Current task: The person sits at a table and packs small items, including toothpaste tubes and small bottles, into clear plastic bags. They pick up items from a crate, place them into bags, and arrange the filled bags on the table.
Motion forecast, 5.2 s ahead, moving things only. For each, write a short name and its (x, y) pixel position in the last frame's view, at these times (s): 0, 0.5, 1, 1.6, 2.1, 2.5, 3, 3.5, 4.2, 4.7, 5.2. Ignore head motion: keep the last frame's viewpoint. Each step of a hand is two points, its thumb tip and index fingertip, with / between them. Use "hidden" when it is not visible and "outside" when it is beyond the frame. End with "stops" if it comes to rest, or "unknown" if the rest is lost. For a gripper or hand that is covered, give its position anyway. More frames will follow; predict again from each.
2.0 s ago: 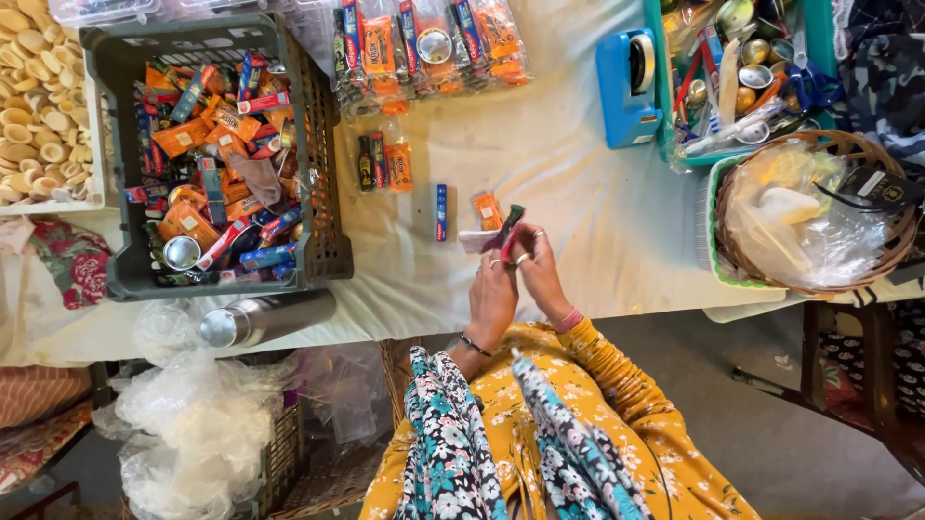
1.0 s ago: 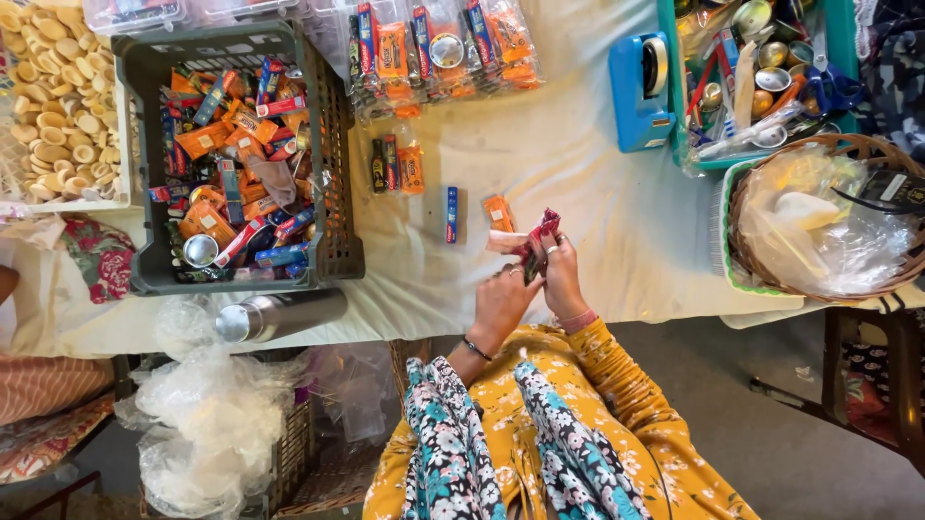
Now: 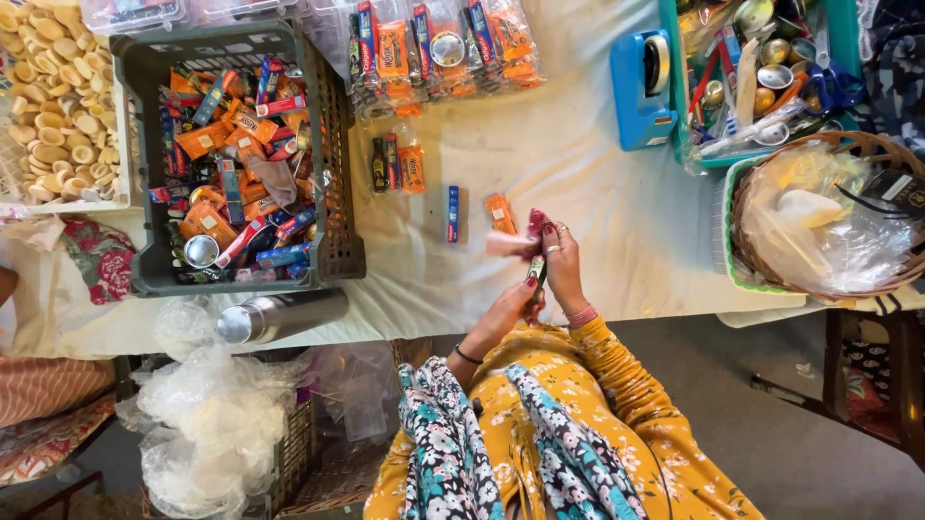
small dark green bottle: (536, 270) (517, 251) (515, 255) (533, 281) (530, 269) (548, 269) (555, 263) (531, 265) (529, 239) (540, 242) (528, 242)
red and pink cloth: (520, 238) (524, 215) (518, 224) (525, 247) (529, 215) (547, 217) (549, 224) (519, 243) (512, 259) (530, 257) (528, 287)
left hand: (529, 282)/(538, 299) (509, 265)/(515, 274) (525, 273)/(511, 276) (532, 291)/(519, 299) (533, 281)/(533, 296) (548, 281)/(543, 293) (558, 278)/(568, 286) (538, 280)/(531, 277) (515, 278)/(524, 294) (529, 287)/(522, 307) (516, 277)/(482, 243)
right hand: (552, 230)/(539, 225) (531, 244)/(531, 213) (533, 237)/(537, 225) (547, 237)/(541, 231) (543, 241)/(536, 229) (561, 237)/(554, 222) (570, 244)/(565, 231) (537, 254)/(537, 248) (530, 250)/(521, 245) (551, 236)/(533, 250) (533, 265)/(526, 262)

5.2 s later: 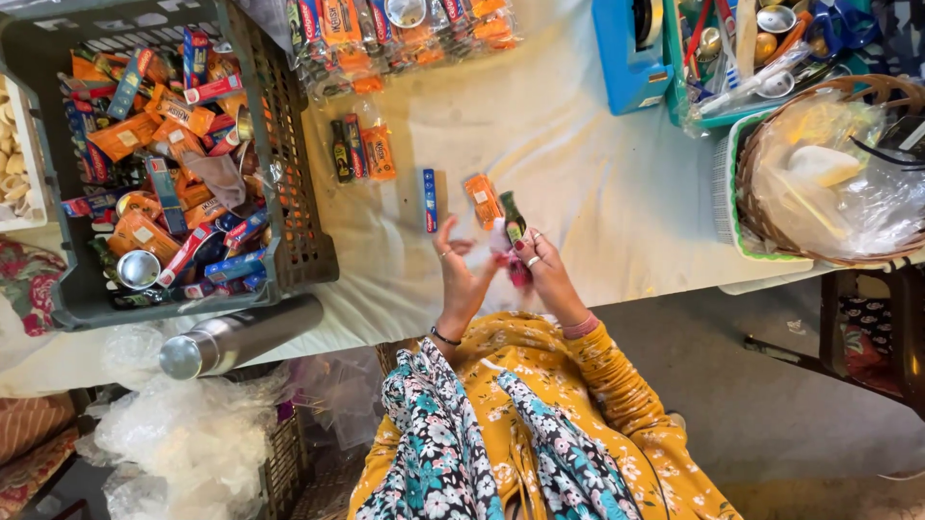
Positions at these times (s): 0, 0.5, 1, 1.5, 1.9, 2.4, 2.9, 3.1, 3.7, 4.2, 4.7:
small dark green bottle: (513, 220) (519, 257) (511, 222) (492, 241) (533, 257) (528, 236) (536, 217) (586, 203) (588, 186) stops
red and pink cloth: (516, 269) (538, 242) (497, 246) (519, 270) (562, 237) (518, 272) (518, 264) (562, 249) (573, 230) (506, 201) (494, 213)
small orange packet: (484, 201) (484, 201) (484, 201) (484, 201) (484, 201) (484, 201) (484, 201) (484, 201) (492, 197) (494, 244) (487, 244)
left hand: (503, 259)/(463, 225) (510, 268)/(504, 249) (510, 267)/(514, 272) (476, 244)/(462, 221) (525, 276)/(514, 257) (502, 261)/(497, 278) (502, 246)/(495, 261) (506, 243)/(483, 226) (500, 212)/(496, 190) (469, 223)/(499, 205) (439, 214)/(494, 191)
right hand: (520, 245)/(512, 242) (547, 217)/(545, 242) (520, 241)/(506, 240) (522, 248)/(512, 262) (580, 211)/(556, 224) (540, 239)/(505, 252) (528, 243)/(514, 239) (570, 228)/(558, 223) (602, 224)/(584, 214) (497, 232)/(493, 191) (489, 221)/(493, 178)

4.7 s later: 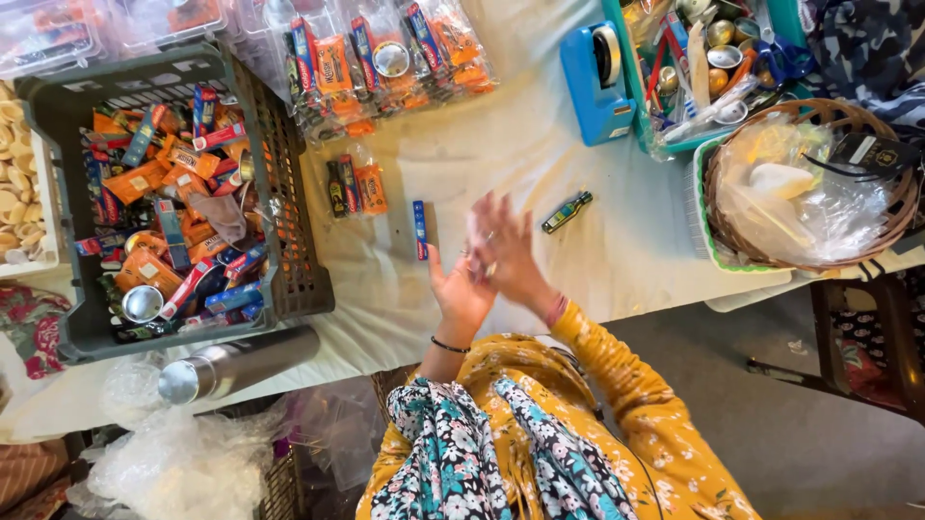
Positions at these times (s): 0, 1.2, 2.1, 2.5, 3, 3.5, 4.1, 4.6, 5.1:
red and pink cloth: (481, 238) (498, 217) (448, 254) (441, 249) (460, 216) (458, 245) (468, 225) (481, 245) (559, 212)
small orange packet: (474, 266) (463, 240) (456, 235) (454, 233) hidden hidden hidden (475, 268) (541, 210)
left hand: (430, 242)/(481, 219) (458, 242)/(455, 218) (415, 244)/(453, 230) (406, 244)/(452, 216) (455, 251)/(455, 225) (450, 246)/(463, 228) (434, 244)/(471, 222) (453, 246)/(478, 239) (440, 251)/(412, 229)
right hand: (477, 246)/(478, 206) (526, 187)/(504, 187) (453, 296)/(442, 255) (447, 297)/(439, 251) (462, 250)/(459, 212) (474, 274)/(462, 242) (477, 258)/(471, 234) (492, 235)/(489, 224) (570, 205)/(567, 198)

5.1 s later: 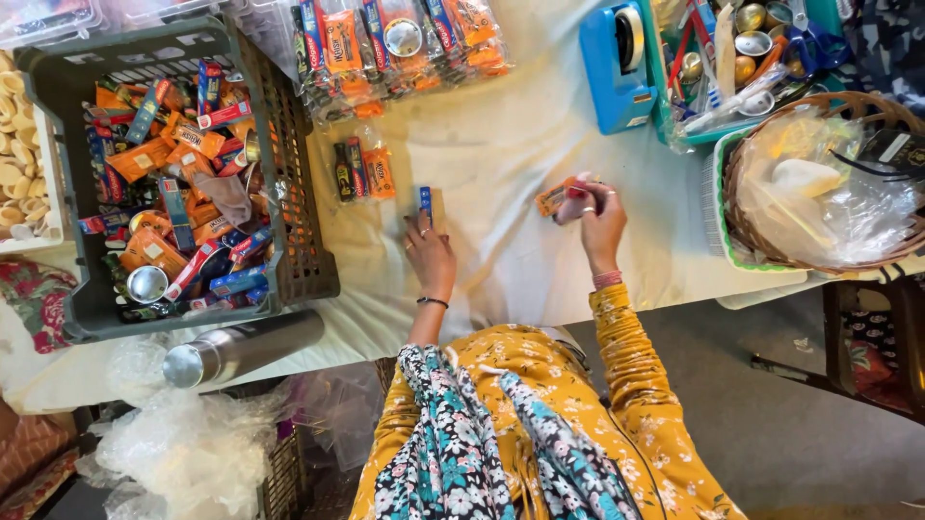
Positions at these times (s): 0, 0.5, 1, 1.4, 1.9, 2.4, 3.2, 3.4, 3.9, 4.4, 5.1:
red and pink cloth: (574, 201) (519, 225) (530, 207) (513, 220) (546, 184) (505, 242) (541, 227) (522, 254) (570, 243) (573, 254) (573, 254)
blue and red toothpaste box: (425, 211) (511, 220) (518, 214) (512, 214) (537, 225) (503, 198) (528, 217) (511, 220) (506, 204) (511, 225) (511, 225)
left hand: (450, 235)/(423, 211) (510, 243)/(502, 224) (516, 248)/(506, 215) (516, 247)/(492, 207) (527, 255)/(519, 226) (491, 235)/(477, 228) (528, 256)/(515, 232) (514, 253)/(500, 236) (510, 228)/(492, 214) (545, 248)/(545, 245) (764, 229)/(744, 243)
right hand: (586, 194)/(584, 186) (524, 206)/(525, 201) (516, 210)/(521, 192) (512, 214)/(510, 199) (560, 178)/(554, 170) (507, 236)/(498, 220) (547, 207)/(529, 210) (526, 235)/(512, 244) (573, 261)/(601, 235) (618, 245)/(621, 233) (778, 244)/(802, 219)

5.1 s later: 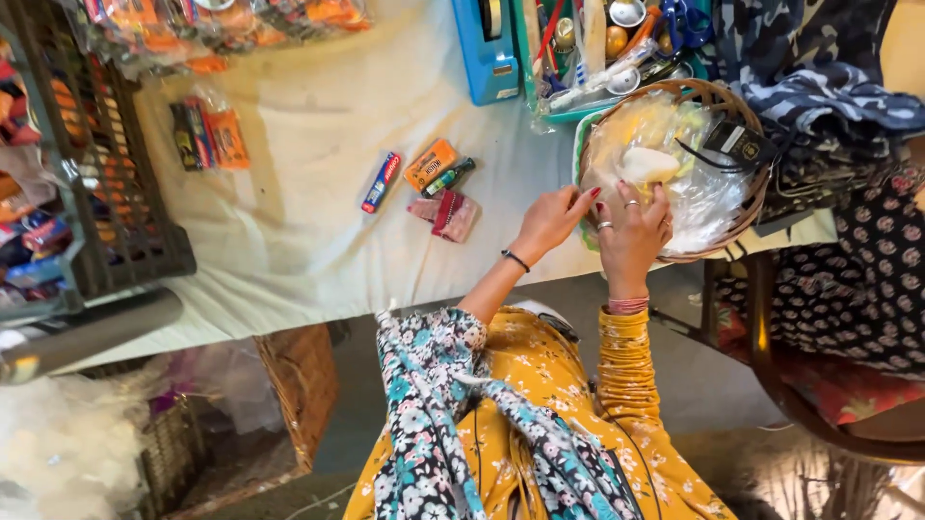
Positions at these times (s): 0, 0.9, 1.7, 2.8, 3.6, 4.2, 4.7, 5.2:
small clear plastic bag: (632, 185) (431, 206) (328, 251) (353, 232) (310, 235) (333, 203) (297, 214) (267, 200)
left hand: (588, 193)/(575, 207) (389, 242)/(382, 268) (301, 270)/(298, 250) (338, 279)/(336, 274) (287, 253)/(309, 241) (243, 223)/(249, 223) (283, 207)/(301, 199) (246, 206)/(259, 191)
right hand: (601, 209)/(620, 184) (476, 211)/(503, 191) (356, 251)/(354, 232) (389, 248)/(383, 243) (360, 254)/(352, 249) (376, 236)/(372, 238) (336, 254)/(337, 249) (327, 249)/(334, 252)

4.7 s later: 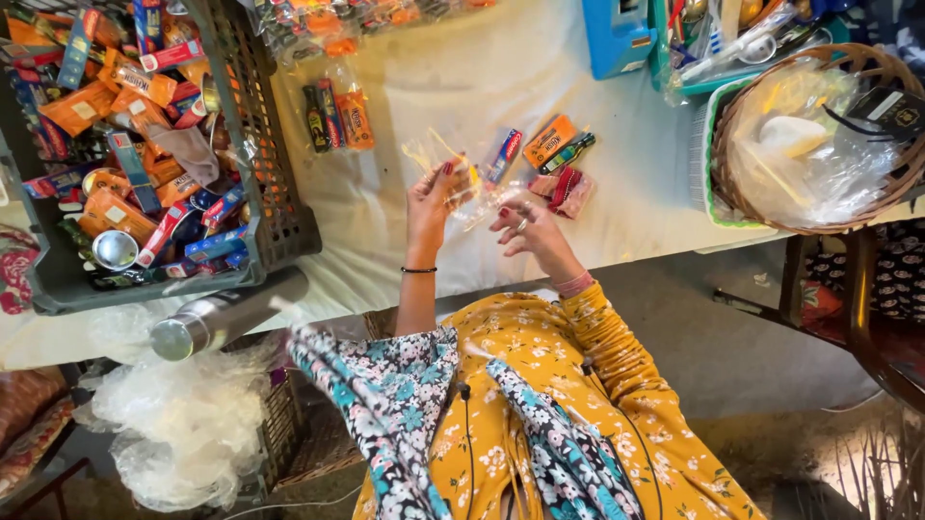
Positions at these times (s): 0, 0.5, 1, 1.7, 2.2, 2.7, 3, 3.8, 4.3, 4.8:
small dark green bottle: (567, 153) (567, 153) (557, 153) (525, 157) (498, 170) (478, 173) (453, 200) (455, 194) (471, 202) (467, 210)
blue and red toothpaste box: (503, 157) (503, 157) (503, 157) (503, 157) (503, 157) (503, 157) (503, 157) (550, 116) (525, 149) (496, 177)
small clear plastic bag: (462, 181) (428, 169) (450, 222) (467, 211) (480, 212) (482, 206) (476, 214) (480, 215) (489, 223) (485, 226)
left hand: (451, 174)/(462, 166) (412, 174)/(419, 160) (454, 193)/(460, 188) (468, 189)/(470, 183) (488, 191)/(488, 178) (493, 186)/(499, 179) (476, 178)/(483, 169) (479, 193)/(484, 180) (499, 207)/(503, 195) (495, 205)/(502, 195)
right hand: (502, 217)/(497, 214) (482, 215)/(485, 219) (575, 160)/(578, 140) (535, 161)/(535, 145) (504, 169)/(505, 145) (486, 151)/(505, 139) (512, 136)/(500, 135) (552, 123)/(594, 68) (521, 154)/(556, 105) (502, 169)/(518, 144)

